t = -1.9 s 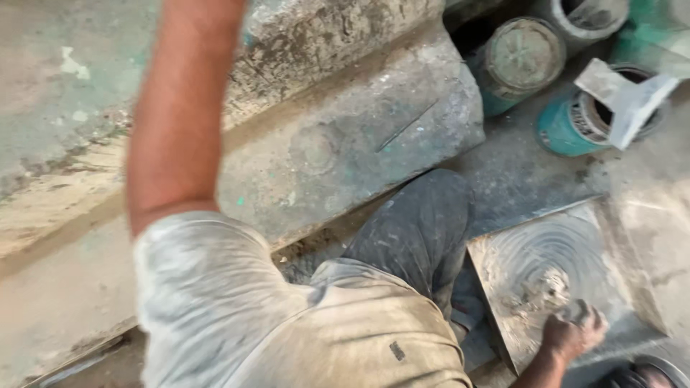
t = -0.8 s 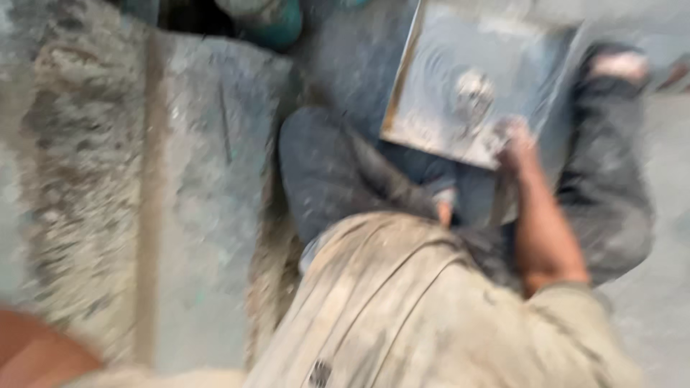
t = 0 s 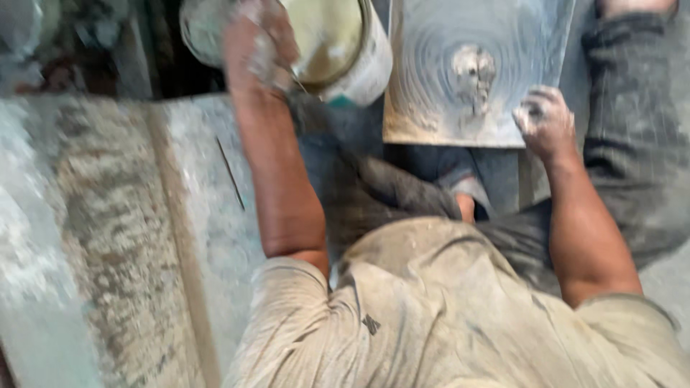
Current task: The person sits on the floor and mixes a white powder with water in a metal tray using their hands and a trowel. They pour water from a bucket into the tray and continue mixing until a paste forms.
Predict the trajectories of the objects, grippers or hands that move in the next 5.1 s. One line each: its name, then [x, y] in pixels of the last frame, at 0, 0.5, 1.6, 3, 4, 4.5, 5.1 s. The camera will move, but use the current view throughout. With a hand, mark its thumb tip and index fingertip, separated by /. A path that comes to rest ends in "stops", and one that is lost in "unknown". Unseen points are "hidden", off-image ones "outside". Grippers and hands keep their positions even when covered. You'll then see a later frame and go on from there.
white and teal paint can: [343, 54] [321, 43] hidden [328, 66] [325, 68] [322, 64] [309, 66]
round metal can lid: [321, 38] [317, 49] hidden hidden hidden [319, 87] [188, 157]
left hand: outside/[262, 9] [318, 41]/[311, 57] unknown
right hand: [517, 114]/[526, 108] [491, 123]/[498, 109] [528, 68]/[549, 66] [377, 28]/[396, 18] [380, 14]/[386, 23] [379, 14]/[381, 29] [432, 77]/[438, 62]

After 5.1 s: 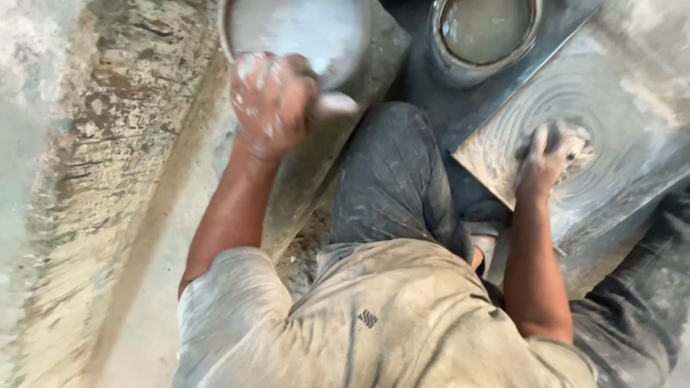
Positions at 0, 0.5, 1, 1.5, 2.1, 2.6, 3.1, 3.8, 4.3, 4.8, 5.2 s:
white and teal paint can: [482, 38] [482, 38] [484, 37] [479, 34] [481, 53] [482, 48] [479, 54] [485, 58] [484, 45] stops
round metal can lid: [295, 30] [266, 58] [266, 73] stops
lump of gray putty: hidden hidden hidden hidden hidden hidden hidden [468, 94] [491, 48] [547, 5] [524, 18]
left hand: [347, 105]/[310, 89] [340, 94]/[316, 72] outside [423, 21]/[427, 12] [432, 27]/[445, 20] [440, 25]/[449, 18] [436, 29]/[443, 22] [452, 21]/[452, 23] outside outside outside
right hand: [537, 128]/[556, 120] [557, 163]/[561, 163] [523, 82]/[528, 66] [431, 57]/[434, 49] [439, 86]/[440, 84] [462, 69]/[478, 61] [437, 85]/[449, 82] [441, 72]/[441, 82] [517, 43]/[518, 25] outside [591, 12]/outside

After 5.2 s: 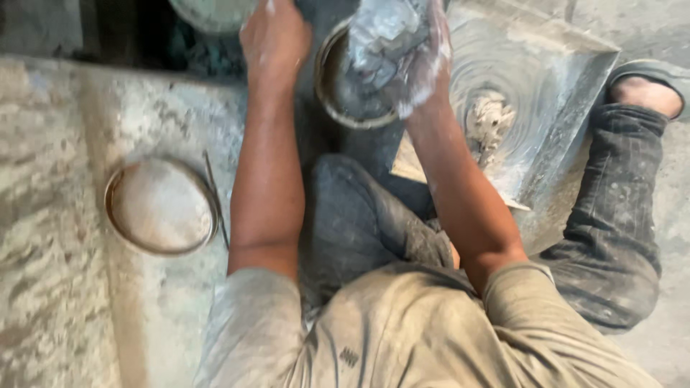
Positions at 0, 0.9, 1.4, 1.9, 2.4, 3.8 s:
lump of gray putty: [386, 38] [368, 64] [414, 48] [389, 65] [536, 110] [496, 120]
left hand: [292, 20]/[290, 3] [290, 21]/[280, 1] [328, 7]/[318, 0] outside [449, 250]/[439, 233] [361, 146]/[356, 136]
right hand: [443, 10]/outside [437, 53]/[394, 29] [460, 42]/[403, 27] [460, 43]/[406, 21] [580, 111]/[543, 86] [338, 87]/[330, 72]

